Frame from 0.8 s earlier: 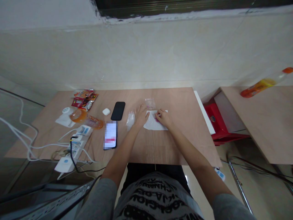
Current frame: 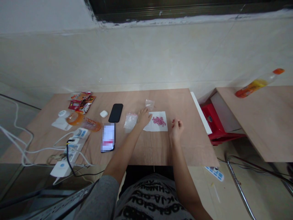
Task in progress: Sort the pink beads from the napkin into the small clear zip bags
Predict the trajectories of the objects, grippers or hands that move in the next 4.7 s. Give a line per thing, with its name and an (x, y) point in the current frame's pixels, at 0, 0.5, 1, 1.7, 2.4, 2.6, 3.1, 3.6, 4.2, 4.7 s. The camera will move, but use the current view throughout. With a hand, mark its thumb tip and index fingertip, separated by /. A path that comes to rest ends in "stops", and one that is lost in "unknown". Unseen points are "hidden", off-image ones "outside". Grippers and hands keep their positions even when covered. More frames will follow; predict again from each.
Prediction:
small clear zip bag: (149, 105) (151, 108) (151, 104) (156, 110) (156, 111) (154, 107) (156, 120) (156, 124) (154, 129) (155, 126)
left hand: (152, 114)/(150, 110) (153, 114)/(153, 114) (152, 107)/(151, 107) (149, 112)/(151, 110) (151, 111)/(155, 110) (148, 109)/(150, 107) (149, 117)/(149, 116) (156, 126)/(156, 125) (154, 127)/(155, 129) (151, 126)/(152, 127)
right hand: (176, 118)/(174, 123) (175, 120)/(173, 126) (174, 121)/(172, 127) (172, 121)/(171, 127) (169, 123)/(167, 128) (168, 123)/(165, 128) (161, 123)/(160, 127) (155, 127)/(156, 129) (154, 129)/(154, 133) (160, 125)/(161, 129)

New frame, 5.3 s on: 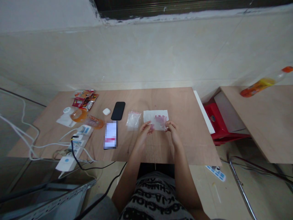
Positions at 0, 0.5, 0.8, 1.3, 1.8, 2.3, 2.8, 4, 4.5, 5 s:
small clear zip bag: (158, 123) (156, 124) (156, 124) (155, 126) (155, 125) (155, 127) (154, 128) (150, 124) stops
left hand: (151, 125)/(151, 122) (151, 123)/(151, 122) (152, 124)/(151, 122) (151, 125)/(151, 123) (153, 124)/(152, 121) (152, 124)/(152, 121) (154, 125)/(151, 120) (148, 124)/(146, 118) (148, 124)/(146, 118) (157, 134)/(146, 116)
right hand: (166, 123)/(166, 128) (163, 119)/(159, 120) (161, 120)/(161, 126) (159, 122)/(160, 128) (157, 123)/(156, 127) (157, 123)/(157, 127) (157, 123)/(158, 129) (153, 123)/(152, 129) (156, 122)/(154, 130) (155, 122)/(151, 124)

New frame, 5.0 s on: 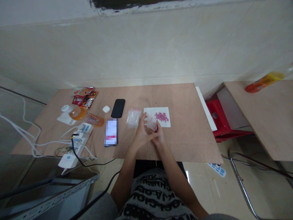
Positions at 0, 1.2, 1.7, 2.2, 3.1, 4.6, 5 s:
small clear zip bag: (152, 123) (153, 126) (149, 125) (131, 121) hidden (134, 115) (134, 116)
left hand: (157, 132)/(146, 114) (154, 131)/(153, 119) (151, 130)/(145, 118) (135, 123)/(129, 119) unknown
right hand: (156, 120)/(152, 121) (152, 122)/(152, 127) (155, 120)/(156, 126) (156, 108)/(161, 113) (156, 111)/(161, 112) (158, 109)/(158, 110) (157, 104)/(156, 103)

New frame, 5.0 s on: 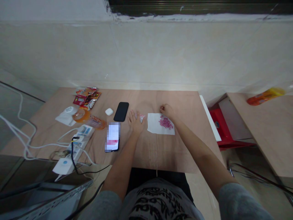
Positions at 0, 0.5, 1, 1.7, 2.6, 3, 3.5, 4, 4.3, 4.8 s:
left hand: (144, 118)/(138, 111) (144, 118)/(138, 111) (157, 124)/(156, 125) (156, 129)/(155, 131) stops
right hand: (161, 109)/(160, 109) (167, 116)/(168, 116) (179, 121)/(178, 124) stops

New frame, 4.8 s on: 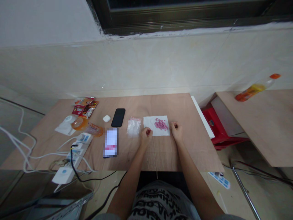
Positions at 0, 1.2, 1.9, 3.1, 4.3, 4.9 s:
left hand: (151, 131)/(151, 133) (151, 132)/(151, 133) (151, 132)/(151, 133) (151, 132)/(151, 133) (151, 132)/(151, 132) (141, 123)/(129, 118)

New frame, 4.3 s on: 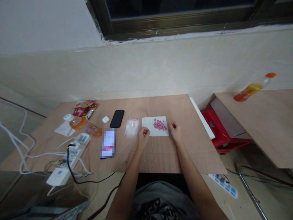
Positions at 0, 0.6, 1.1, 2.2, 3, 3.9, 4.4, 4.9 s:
small clear zip bag: (132, 127) (133, 124) (133, 124) (156, 131) stops
left hand: (149, 132)/(149, 132) (139, 123)/(128, 118) (139, 124)/(129, 120) (158, 134)/(153, 125) stops
right hand: (169, 123)/(169, 127) (170, 123)/(169, 126) (170, 123)/(169, 126) (165, 132)/(165, 131) (159, 130)/(158, 131) (167, 129)/(167, 131) (158, 131)/(157, 132) (167, 130)/(167, 129)

